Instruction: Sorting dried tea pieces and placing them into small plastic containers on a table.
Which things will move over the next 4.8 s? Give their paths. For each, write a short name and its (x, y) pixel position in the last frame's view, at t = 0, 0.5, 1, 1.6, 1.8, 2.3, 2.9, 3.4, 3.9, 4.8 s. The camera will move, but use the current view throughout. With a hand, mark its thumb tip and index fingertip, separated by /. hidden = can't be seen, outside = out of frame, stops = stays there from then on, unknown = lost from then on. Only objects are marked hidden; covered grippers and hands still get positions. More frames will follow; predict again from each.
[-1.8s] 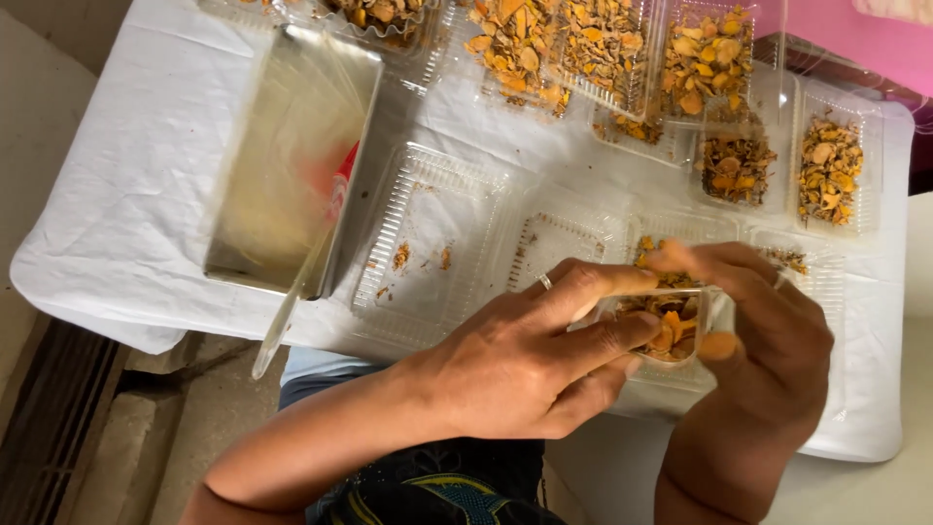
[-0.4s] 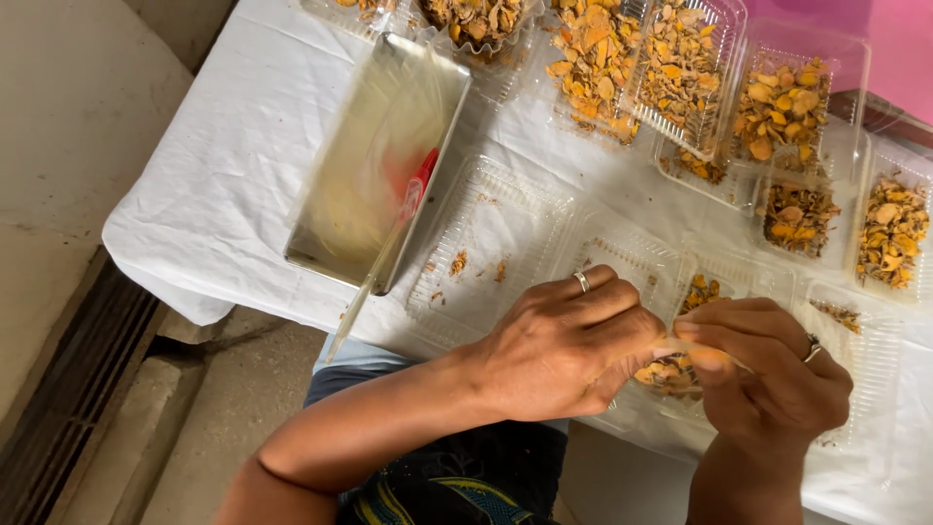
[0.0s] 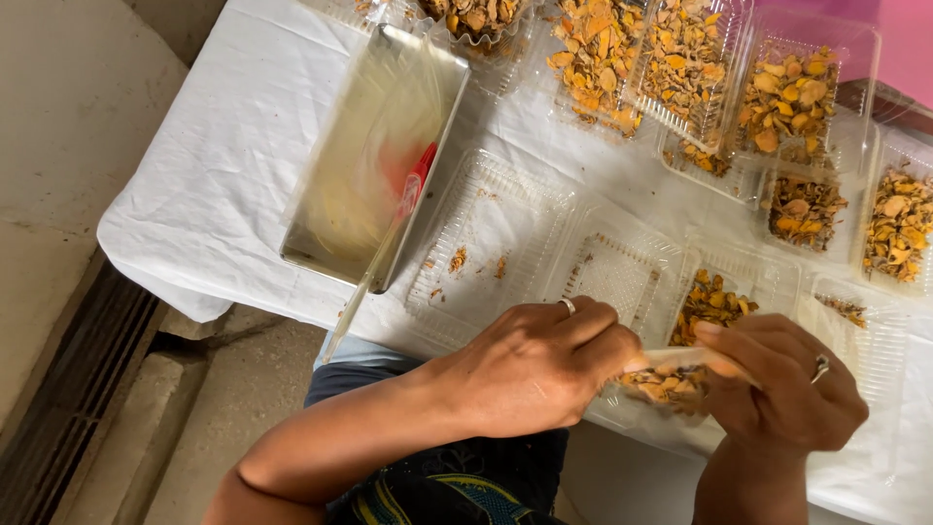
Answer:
clear zip bag filled with dried tea: (668, 381) (662, 318) (601, 323) (601, 323) (601, 323) (601, 323) (633, 339) (505, 230) (200, 116) (220, 113)
clear clamshell container with crumbs: (536, 267) (536, 267) (536, 267) (536, 267) (536, 267) (538, 279) (555, 293) (343, 188) (51, 160) (143, 176)
left hand: (586, 351)/(622, 359) (510, 370)/(489, 365) (498, 409)/(510, 353) (478, 341)/(514, 375) (482, 350)/(512, 380) (507, 351)/(521, 377) (527, 381)/(529, 371) (344, 338)/(331, 328) (91, 257)/(102, 258) (189, 213)/(225, 219)
right hand: (711, 363)/(712, 330) (743, 292)/(725, 302) (678, 300)/(725, 260) (567, 421)/(562, 397) (565, 429)/(568, 410) (559, 432)/(603, 408) (627, 442)/(627, 445) (551, 374)/(537, 380) (294, 299)/(257, 235) (684, 368)/(712, 351)

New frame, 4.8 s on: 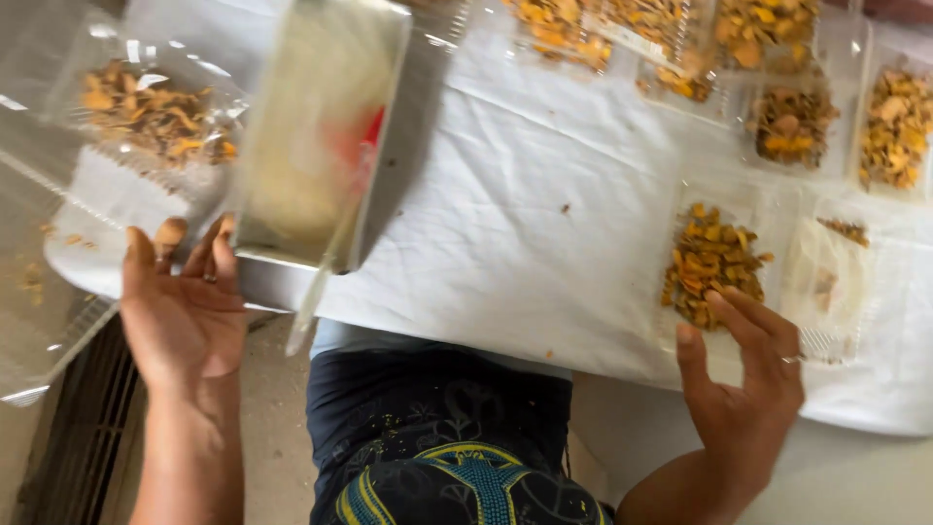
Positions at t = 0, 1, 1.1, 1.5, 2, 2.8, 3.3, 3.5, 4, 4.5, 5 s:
clear zip bag filled with dried tea: (153, 117) (150, 98) (150, 98) (150, 98) (150, 98) (150, 98) (150, 98) (150, 98) (150, 98) (150, 98) hidden
clear clamshell container with crumbs: (88, 197) (91, 178) stops
clear clamshell container with loose tea: (773, 277) (630, 244) (587, 236) (558, 200) stops
small clear zip bag: (824, 284) (685, 246) (647, 241) (600, 185) (583, 194) (600, 200) (593, 207) (593, 206) (595, 211) (604, 208) (638, 217)
pile of dried orange tea pieces: (714, 265) (573, 228) (536, 221) (470, 196) (467, 177) (502, 205) (524, 197) (525, 182) (563, 184) (494, 158) (494, 158)
left hand: (137, 233)/(179, 233) (143, 456)/(154, 485) outside (463, 354)/(460, 338) (541, 271)/(524, 219) (541, 289)/(525, 188) (508, 231)/(521, 201) (507, 212)/(535, 190) (582, 213)/(562, 186) (552, 233)/(606, 183) (540, 220)/(559, 200)
right hand: (686, 323)/(714, 302) (481, 290)/(496, 251) (438, 283)/(452, 243) (521, 305)/(549, 200) (543, 261)/(575, 106) (581, 272)/(605, 117) (570, 281)/(582, 143) (569, 282)/(584, 144) (564, 293)/(589, 144) (570, 283)/(625, 115) (620, 327)/(687, 119)

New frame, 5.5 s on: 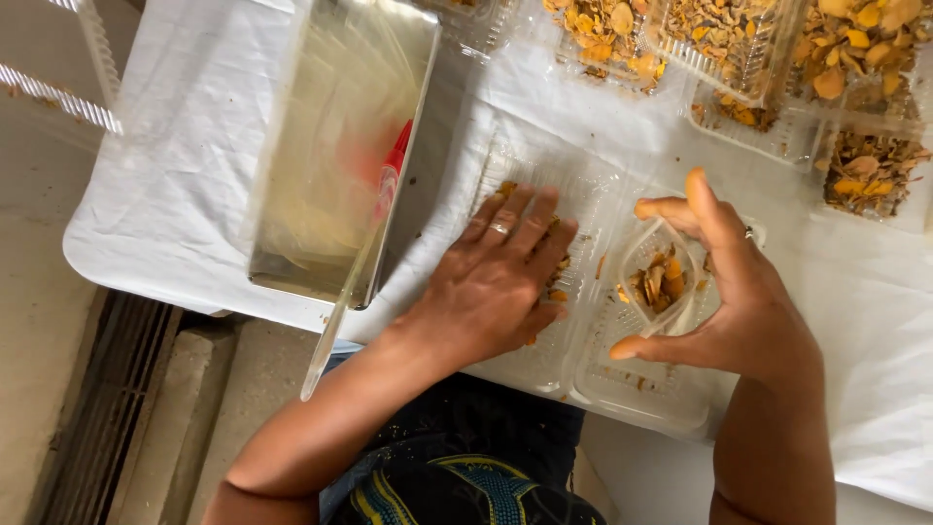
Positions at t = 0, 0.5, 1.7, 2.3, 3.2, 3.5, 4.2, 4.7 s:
small clear zip bag: (657, 277) (637, 283) (642, 288) (634, 281) (619, 282) (616, 280) (621, 281) (644, 298)
pile of dried orange tea pieces: (539, 262) (516, 255) (629, 281) (530, 291) (525, 284) (541, 272) (529, 254) (496, 262)
left hand: (558, 306)/(570, 222) (532, 267)/(541, 260) (617, 323)/(624, 279) (495, 320)/(509, 268) (486, 296)/(511, 259) (525, 298)/(545, 255) (516, 296)/(530, 289) (577, 323)/(649, 273)
right hand: (625, 355)/(700, 178) (608, 356)/(660, 192) (598, 356)/(663, 202) (601, 360)/(681, 192) (588, 356)/(644, 198) (586, 356)/(644, 197) (592, 350)/(656, 198) (592, 344)/(657, 209)

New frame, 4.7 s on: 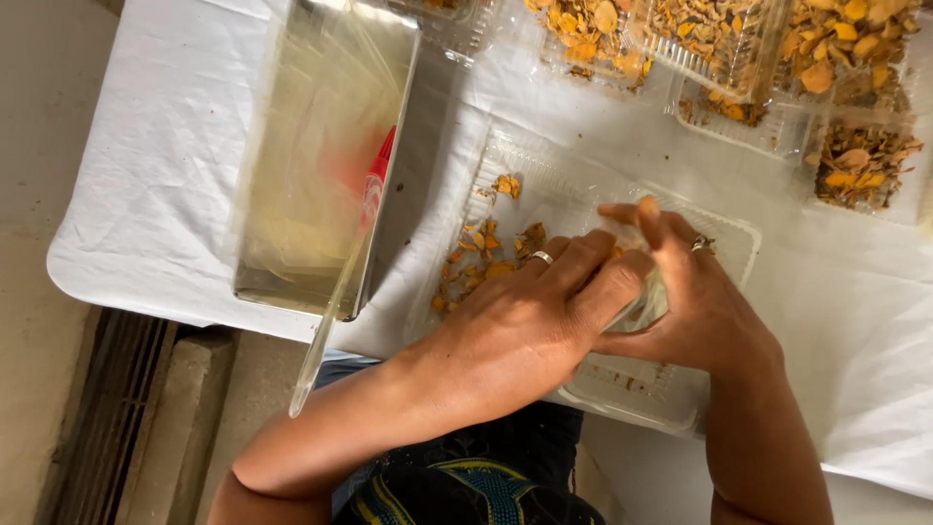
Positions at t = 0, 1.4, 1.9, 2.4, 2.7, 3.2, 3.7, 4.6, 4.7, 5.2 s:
small clear zip bag: (639, 292) (661, 277) (645, 275) (631, 283) (633, 282) (658, 287) (649, 291) (617, 277) (621, 278) (603, 289)
pile of dried orange tea pieces: (488, 260) (658, 276) (643, 276) (634, 282) (636, 281) (637, 286) (639, 292) (616, 277) (618, 278) (602, 285)
left hand: (572, 319)/(642, 266) (598, 329)/(602, 252) (539, 303)/(572, 252) (539, 300)/(543, 307) (544, 292)/(583, 271) (634, 309)/(653, 282) (668, 414)/(647, 301) (507, 302)/(519, 266) (518, 314)/(510, 260) (520, 342)/(527, 279)
right hand: (588, 339)/(649, 201) (623, 354)/(765, 200) (596, 344)/(704, 198) (593, 348)/(671, 196) (594, 351)/(673, 199) (596, 350)/(699, 199) (604, 354)/(725, 228) (580, 343)/(664, 192) (581, 346)/(662, 194) (571, 359)/(642, 209)

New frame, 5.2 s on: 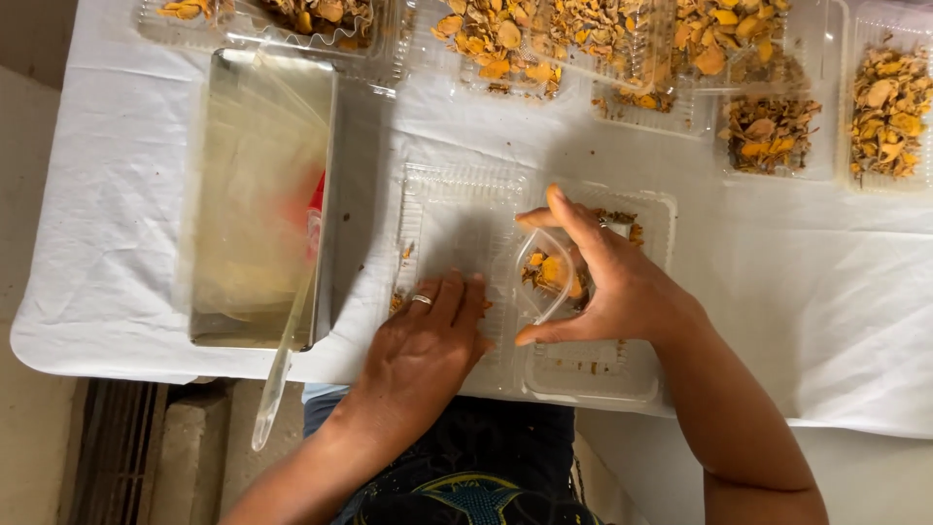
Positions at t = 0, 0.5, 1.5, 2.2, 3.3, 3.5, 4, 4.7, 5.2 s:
small clear zip bag: (554, 276) (576, 289) (576, 289) (576, 289) (582, 282) (614, 277) (595, 275) (593, 290) (607, 291)
pile of dried orange tea pieces: (551, 273) (586, 298) (586, 298) (586, 298) (586, 281) (615, 276) (597, 274) (594, 291) hidden
open clamshell of pale and orange tea slices: (665, 29) (665, 29) (762, 52) (659, 34) stops
open clamshell of brown and orange tea slices: (831, 120) (831, 120) (876, 121) (895, 103) (708, 165) stops
left hand: (483, 338)/(477, 277) (527, 315)/(507, 243) (594, 83)/(617, 85) (719, 196)/(768, 164) (515, 340)/(539, 286) (463, 341)/(479, 279) (453, 313)/(467, 304) (456, 321)/(465, 328) (531, 328)/(565, 315)
right hand: (529, 345)/(555, 192) (663, 266)/(674, 134) (909, 109)/(916, 95) outside (561, 345)/(578, 202) (568, 333)/(606, 201) (561, 330)/(593, 203) (562, 358)/(588, 219) (552, 342)/(574, 234)

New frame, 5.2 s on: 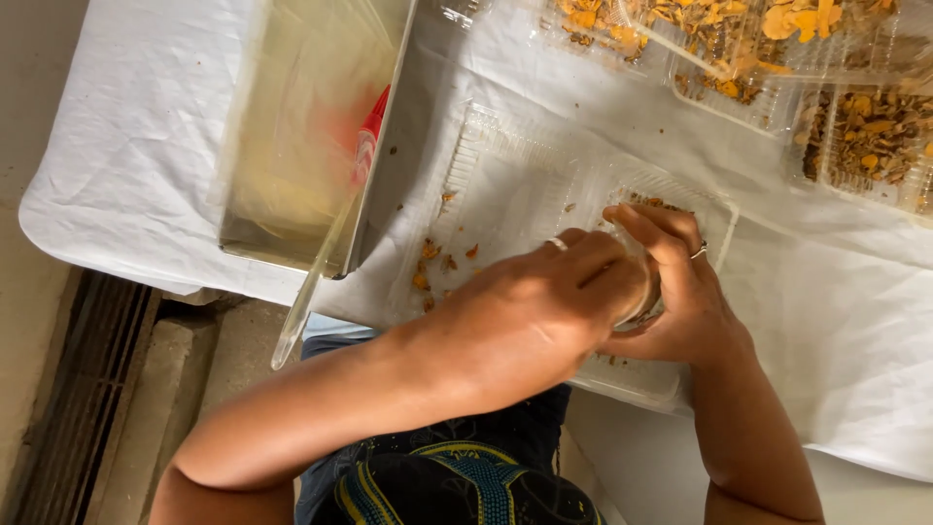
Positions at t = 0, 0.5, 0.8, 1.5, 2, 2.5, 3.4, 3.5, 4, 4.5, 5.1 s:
small clear zip bag: (639, 284) (658, 305) (667, 285) (661, 318) (654, 310) (637, 277) (652, 266) stops
pile of dried orange tea pieces: hidden hidden hidden (678, 318) (647, 318) (623, 293) (645, 275) (644, 274) (651, 281) (649, 285) (652, 289)
left hand: (569, 307)/(614, 299) (594, 315)/(687, 307) (630, 327)/(727, 332) (649, 300)/(728, 147) (442, 246)/(483, 195) (463, 282)/(472, 238) (544, 281)/(565, 242) (550, 273)/(566, 245) (544, 271)/(557, 252) (554, 273)/(568, 242) (558, 281)/(562, 241)
right hand: (572, 327)/(625, 217) (591, 325)/(667, 216) (606, 292)/(667, 208) (595, 327)/(679, 256) (596, 370)/(691, 244) (587, 337)/(674, 208) (602, 329)/(698, 186) (600, 327)/(698, 186) (602, 324)/(702, 182) (602, 325)/(707, 187) (602, 326)/(708, 187)

